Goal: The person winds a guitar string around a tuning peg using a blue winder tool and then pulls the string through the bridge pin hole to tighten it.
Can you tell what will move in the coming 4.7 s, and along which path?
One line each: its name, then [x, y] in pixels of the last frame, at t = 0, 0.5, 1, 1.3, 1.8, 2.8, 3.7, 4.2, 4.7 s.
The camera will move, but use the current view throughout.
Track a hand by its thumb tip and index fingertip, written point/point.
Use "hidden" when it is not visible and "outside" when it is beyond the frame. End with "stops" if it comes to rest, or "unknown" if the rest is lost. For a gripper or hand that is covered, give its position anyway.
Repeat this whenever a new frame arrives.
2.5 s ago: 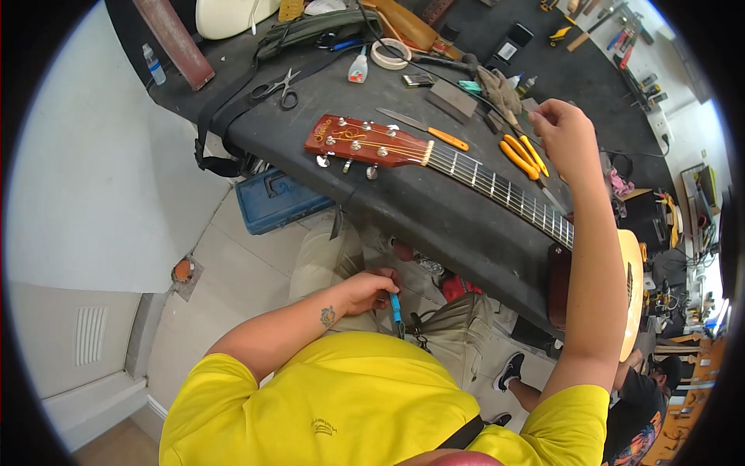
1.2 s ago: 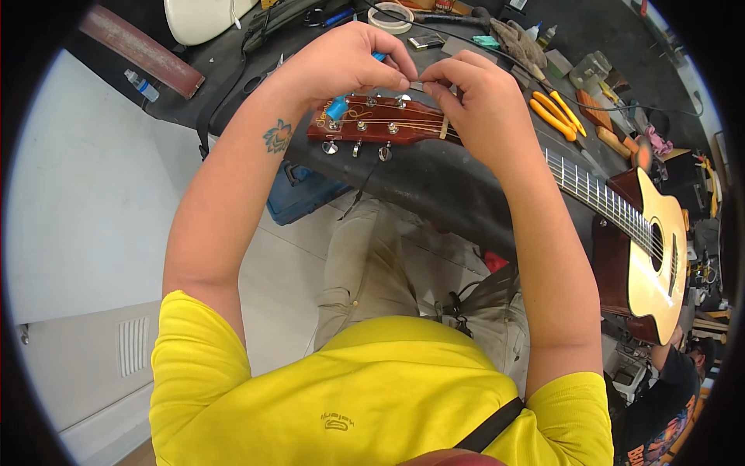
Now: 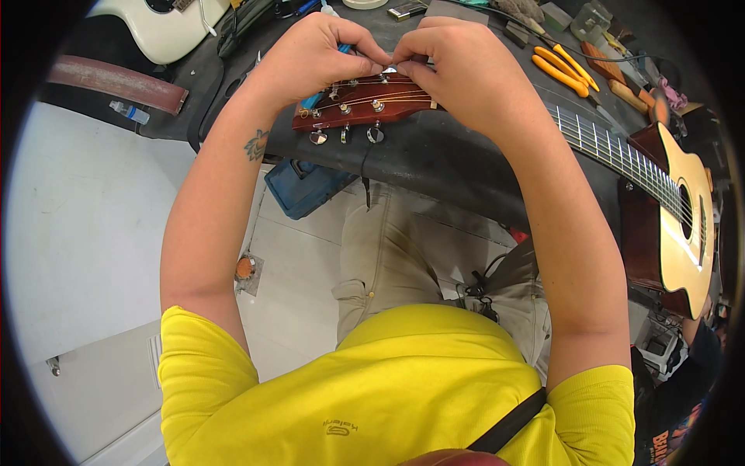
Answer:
left hand: [375, 67]/[384, 63] [374, 63]/[384, 60] [376, 63]/[385, 59] [373, 68]/[383, 64] [374, 67]/[374, 66] [373, 76]/[371, 72] [373, 79]/[371, 76] [371, 77]/[376, 77] [369, 78]/[365, 78]
right hand: [410, 63]/[404, 54] [410, 60]/[406, 51] [410, 63]/[404, 52] [410, 65]/[404, 56] [405, 66]/[394, 60] [405, 63]/[396, 54] [415, 65]/[413, 62] [445, 66]/[445, 62] [693, 170]/[689, 156]

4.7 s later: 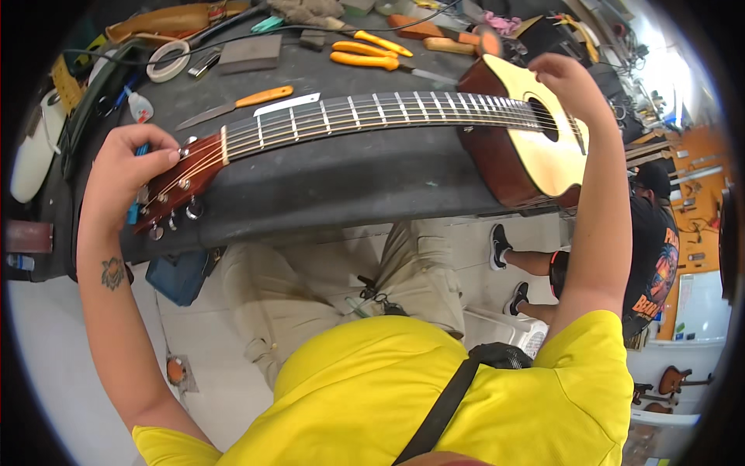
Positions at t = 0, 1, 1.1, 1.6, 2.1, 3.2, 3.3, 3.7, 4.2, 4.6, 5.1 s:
acoustic guitar: [483, 111] [483, 111] [483, 111] [483, 111] [483, 111] [483, 111] [483, 111] [483, 111] [483, 111] [390, 134] [375, 144]
left hand: [175, 157]/[174, 156] [185, 151]/[186, 148] [186, 147]/[188, 145] [187, 139]/[192, 142] [186, 140]/[187, 145] [192, 151]/[195, 143] [187, 152]/[190, 146] [173, 158]/[179, 153] [187, 154]/[189, 145] [192, 149]/[196, 139] [177, 151]/[187, 136]
right hand: [540, 80]/[531, 70] [331, 82]/[315, 75] [260, 109]/[237, 103] [211, 146]/[197, 140] [210, 147]/[199, 136] [446, 77]/[426, 70] [511, 83]/[491, 72] [547, 105]/[537, 99] [430, 97]/[402, 79] [297, 144]/[246, 112] [310, 138]/[243, 118]

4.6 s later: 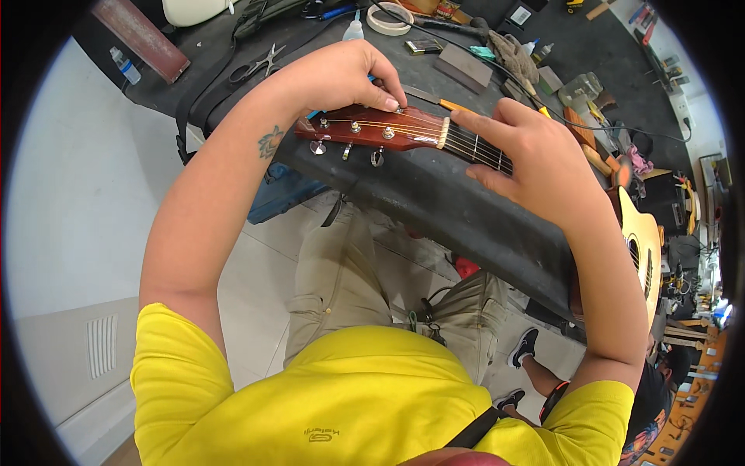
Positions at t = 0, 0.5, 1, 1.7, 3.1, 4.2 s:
acoustic guitar: [582, 221] [570, 217] [579, 265] [557, 331] [563, 332] [614, 308]
left hand: [394, 109]/[398, 103] [384, 101]/[395, 96] [261, 73]/[297, 7] [292, 292]/[316, 248] [299, 307]/[297, 295] [305, 306]/[300, 290]
right hand: [486, 172]/[466, 121] [500, 175]/[462, 123] [482, 248]/[431, 195] [455, 359]/[404, 341] [462, 373]/[417, 356] [433, 375]/[440, 360]

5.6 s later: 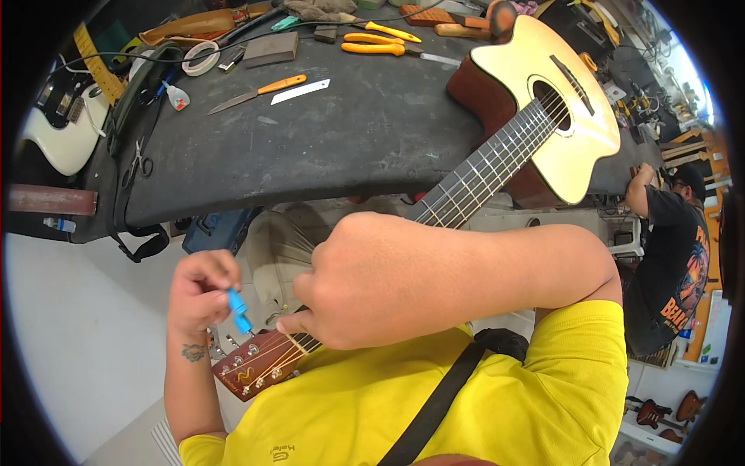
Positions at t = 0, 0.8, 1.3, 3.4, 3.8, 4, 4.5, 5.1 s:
acoustic guitar: [512, 143] [515, 142] [518, 138] [241, 174] [241, 170] hidden hidden hidden
left hand: [223, 305]/[216, 294] [240, 293]/[233, 290] [223, 308]/[215, 299] [185, 246]/[185, 231] [225, 226]/[218, 220] [222, 235]/[215, 230] [204, 251]/[200, 238] [154, 155]/[150, 146]
right hand: [335, 322]/[330, 304] [329, 328]/[353, 300] [329, 324]/[335, 303] [345, 248]/[308, 232] [344, 240]/[312, 226] [353, 239]/[322, 222] [347, 244]/[320, 223] [317, 224]/[298, 201]

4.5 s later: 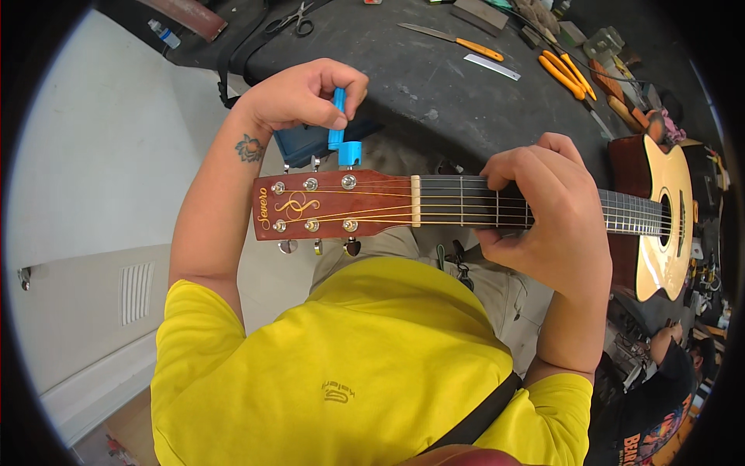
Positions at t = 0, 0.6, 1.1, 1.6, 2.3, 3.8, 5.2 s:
left hand: [340, 133]/[339, 120] [335, 20]/[334, 11] outside [461, 146]/[502, 109] [539, 175]/[580, 144] [650, 89]/[653, 92] [575, 83]/[583, 107]
right hand: [495, 219]/[507, 189] [468, 184]/[472, 155] [464, 140]/[472, 119] [535, 236]/[545, 232] [457, 250]/[455, 239] outside/[671, 366] [552, 362]/[547, 360]

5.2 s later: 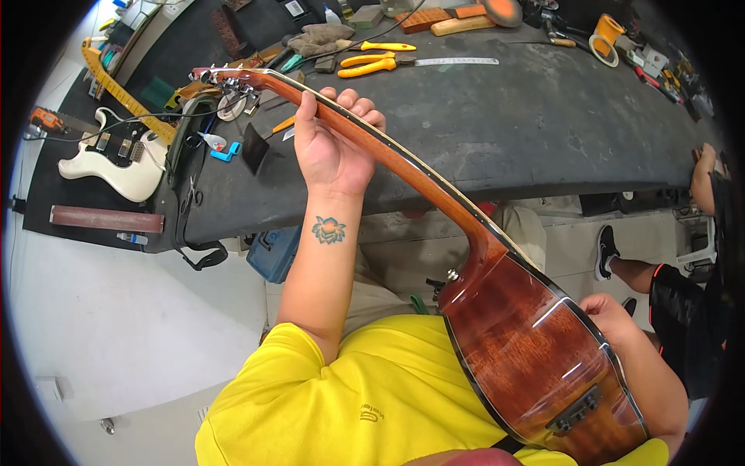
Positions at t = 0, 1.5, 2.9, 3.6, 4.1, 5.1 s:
left hand: [303, 94]/[331, 98] [305, 113]/[356, 111] [272, 133]/[292, 102] [344, 142]/[386, 121] [372, 154]/[426, 139] [388, 143]/[423, 146]
right hand: [578, 321]/[574, 321] [583, 319]/[574, 317] [561, 318]/[558, 316] [569, 323]/[553, 310] [574, 317]/[555, 304] [570, 306]/[564, 314]

